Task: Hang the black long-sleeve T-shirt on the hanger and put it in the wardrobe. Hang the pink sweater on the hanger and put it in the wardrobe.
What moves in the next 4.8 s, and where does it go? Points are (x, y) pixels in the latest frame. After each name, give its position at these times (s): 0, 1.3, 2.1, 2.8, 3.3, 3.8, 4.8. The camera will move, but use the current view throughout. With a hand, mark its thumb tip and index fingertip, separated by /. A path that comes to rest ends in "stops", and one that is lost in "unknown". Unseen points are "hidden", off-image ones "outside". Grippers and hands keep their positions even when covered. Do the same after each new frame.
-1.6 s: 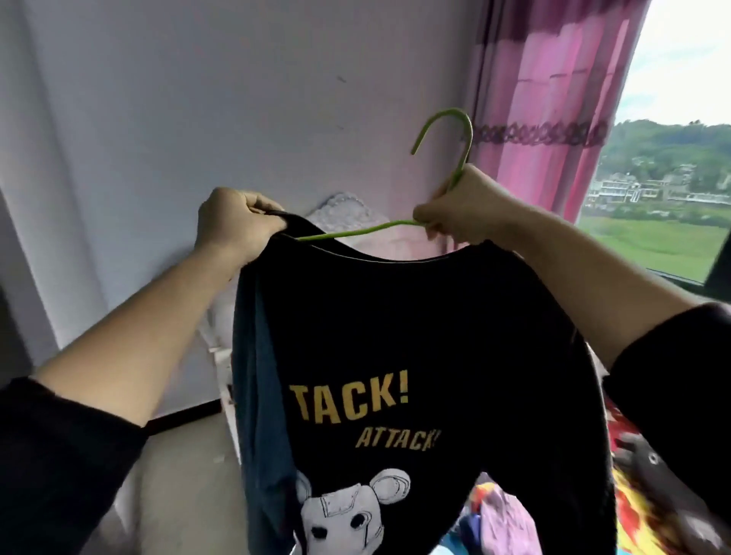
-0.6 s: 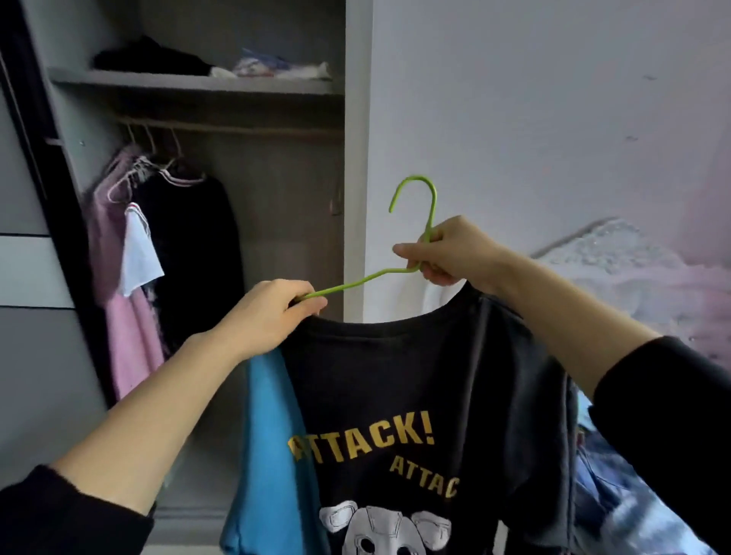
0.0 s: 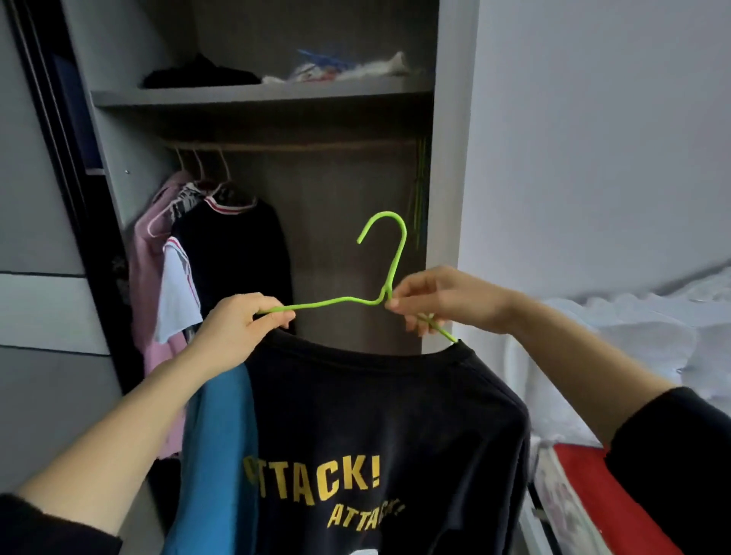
black long-sleeve T-shirt with yellow lettering: (354, 458) (243, 220) (231, 219) (259, 185) stops
green wire hanger: (383, 300) (250, 165) (234, 172) (248, 168) (248, 168) (248, 168) hidden
pink wire hanger: hidden (415, 178) (415, 178) (415, 178) (415, 178) (409, 179) (386, 246)
left hand: (292, 310)/(291, 326) (244, 176)/(239, 146) (230, 167)/(232, 136) (303, 158)/(305, 132) (347, 146)/(353, 133) (345, 144)/(353, 135) (360, 207)/(369, 196)
right hand: (386, 308)/(399, 320) (279, 171)/(272, 164) (259, 178)/(252, 173) (318, 181)/(326, 173) (399, 184)/(409, 173) (399, 179)/(401, 177) (372, 225)/(373, 244)

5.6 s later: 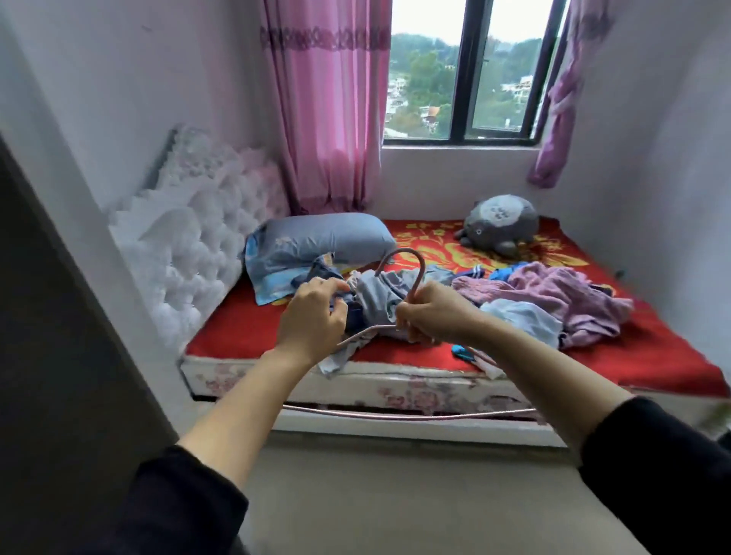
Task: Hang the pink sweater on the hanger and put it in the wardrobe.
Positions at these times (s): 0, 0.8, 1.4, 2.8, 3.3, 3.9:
pink wire hanger: (400, 325) (584, 307) (611, 288) (608, 276) (571, 230) (625, 158)
pink cable-knit sweater: (554, 298) (554, 298) (554, 298) (569, 274) (579, 262) (570, 215)
left hand: (337, 299)/(346, 288) (531, 300)/(531, 297) (546, 295)/(543, 294) (595, 280)/(591, 288) (565, 232)/(566, 230) (563, 176)/(567, 172)
right hand: (401, 310)/(404, 329) (581, 306)/(591, 318) (610, 290)/(601, 292) (609, 287)/(604, 283) (570, 241)/(573, 243) (607, 156)/(610, 152)

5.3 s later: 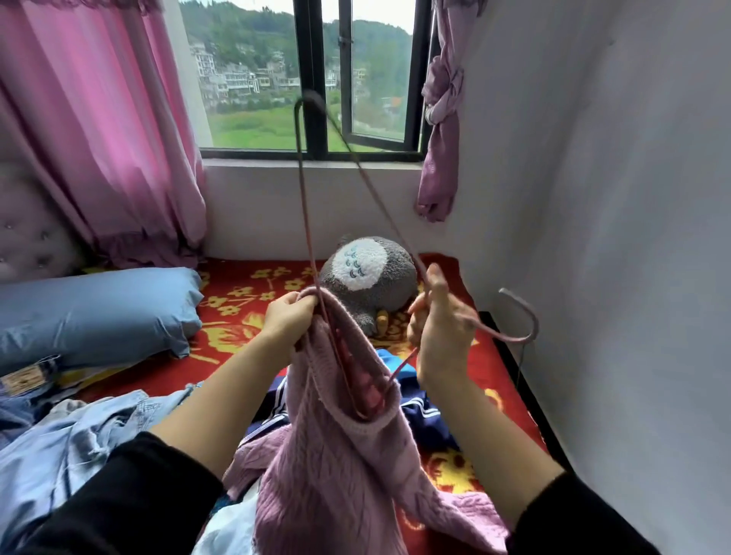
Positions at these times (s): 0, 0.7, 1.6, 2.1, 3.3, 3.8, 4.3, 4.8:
pink wire hanger: (428, 309) (397, 323) (377, 342) (387, 328) (180, 62) hidden hidden hidden
pink cable-knit sweater: (337, 458) (321, 422) (311, 428) (325, 422) (260, 406) hidden hidden hidden
left hand: (316, 296)/(321, 301) (264, 261)/(265, 277) (239, 255)/(268, 295) (267, 304)/(254, 311) outside unknown
right hand: (431, 268)/(417, 314) (397, 311)/(408, 346) (377, 332)/(389, 367) (384, 319)/(396, 345) (103, 31)/(150, 92) unknown

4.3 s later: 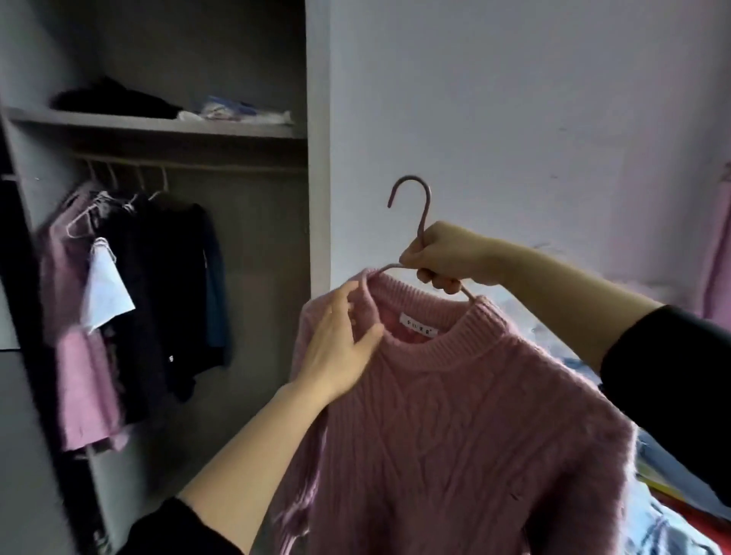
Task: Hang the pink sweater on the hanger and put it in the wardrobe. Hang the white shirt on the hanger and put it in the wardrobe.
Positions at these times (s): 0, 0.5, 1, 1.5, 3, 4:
pink wire hanger: (417, 264) (275, 236) (227, 217) (202, 190) (195, 193) (195, 193)
pink cable-knit sweater: (445, 441) (274, 323) (217, 268) (182, 231) (176, 211) (176, 211)
green wire hanger: hidden hidden (303, 196) (303, 196) (300, 194) (289, 188)
left hand: (383, 320)/(362, 277) (254, 262)/(255, 253) (203, 235)/(203, 226) (169, 188)/(164, 169) (242, 183)/(243, 161) (240, 182)/(243, 162)
right hand: (405, 260)/(411, 272) (276, 235)/(271, 240) (230, 220)/(226, 221) (209, 189)/(206, 190) (278, 195)/(283, 189) (280, 189)/(279, 192)

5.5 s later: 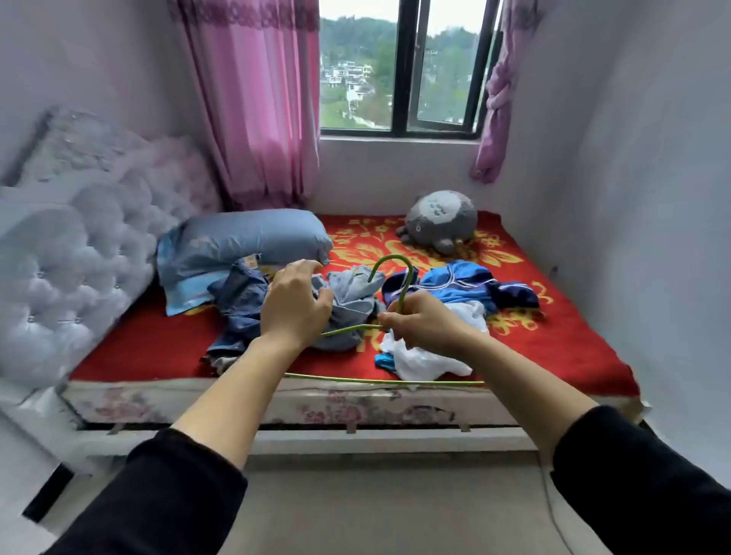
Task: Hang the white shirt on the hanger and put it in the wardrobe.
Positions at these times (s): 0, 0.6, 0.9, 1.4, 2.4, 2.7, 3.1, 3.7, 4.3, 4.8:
green wire hanger: (391, 325) (493, 307) (493, 304) (479, 298) (455, 300) (468, 282) (484, 215) (550, 81) (524, 137) (496, 184)
white collared shirt: (434, 349) (434, 349) (434, 349) (434, 349) (447, 331) (443, 318) (465, 278) (491, 138) (461, 192) (460, 200)
left hand: (323, 286)/(318, 265) (436, 300)/(432, 293) (431, 312)/(426, 310) (418, 315)/(406, 313) (449, 305)/(451, 304) (430, 288)/(430, 286) (463, 242)/(459, 245) (492, 61)/(487, 71) (463, 114)/(459, 125) (459, 125)/(450, 139)
right hand: (381, 315)/(390, 335) (491, 303)/(486, 304) (492, 301)/(487, 295) (477, 296)/(470, 293) (436, 297)/(450, 301) (458, 275)/(459, 273) (478, 213)/(481, 212) (534, 74)/(536, 73) (519, 127)/(509, 124) (489, 184)/(483, 188)

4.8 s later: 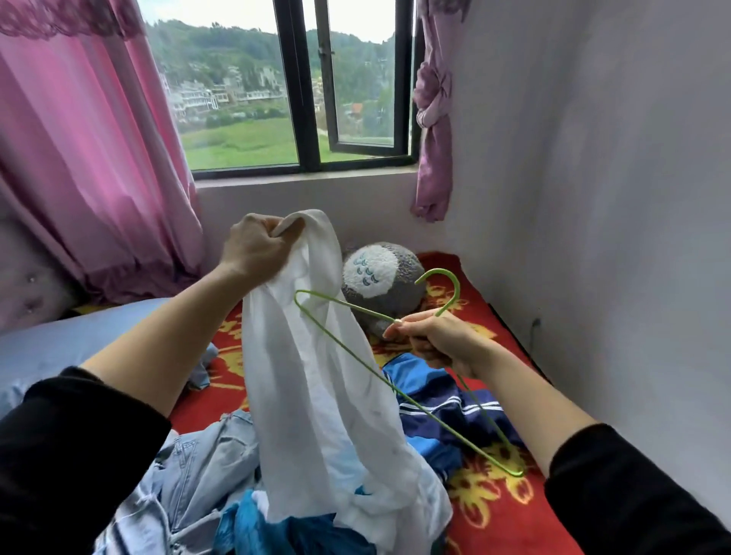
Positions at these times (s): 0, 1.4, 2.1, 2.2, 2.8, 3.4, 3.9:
green wire hanger: (413, 326) (360, 335) (321, 319) (331, 324) (308, 290) (231, 216) (42, 188)
white collared shirt: (326, 395) (313, 423) (322, 413) (321, 413) (316, 397) (240, 381) (98, 535)
left hand: (303, 214)/(282, 253) (299, 312)/(298, 328) (253, 310)/(240, 325) (261, 305)/(253, 319) (253, 285)/(243, 307) (167, 240)/(169, 263) outside
right hand: (397, 329)/(386, 340) (318, 343)/(328, 352) (335, 333)/(362, 331) (378, 335)/(385, 329) (416, 280)/(417, 277) (329, 289)/(323, 294) (68, 173)/(116, 200)

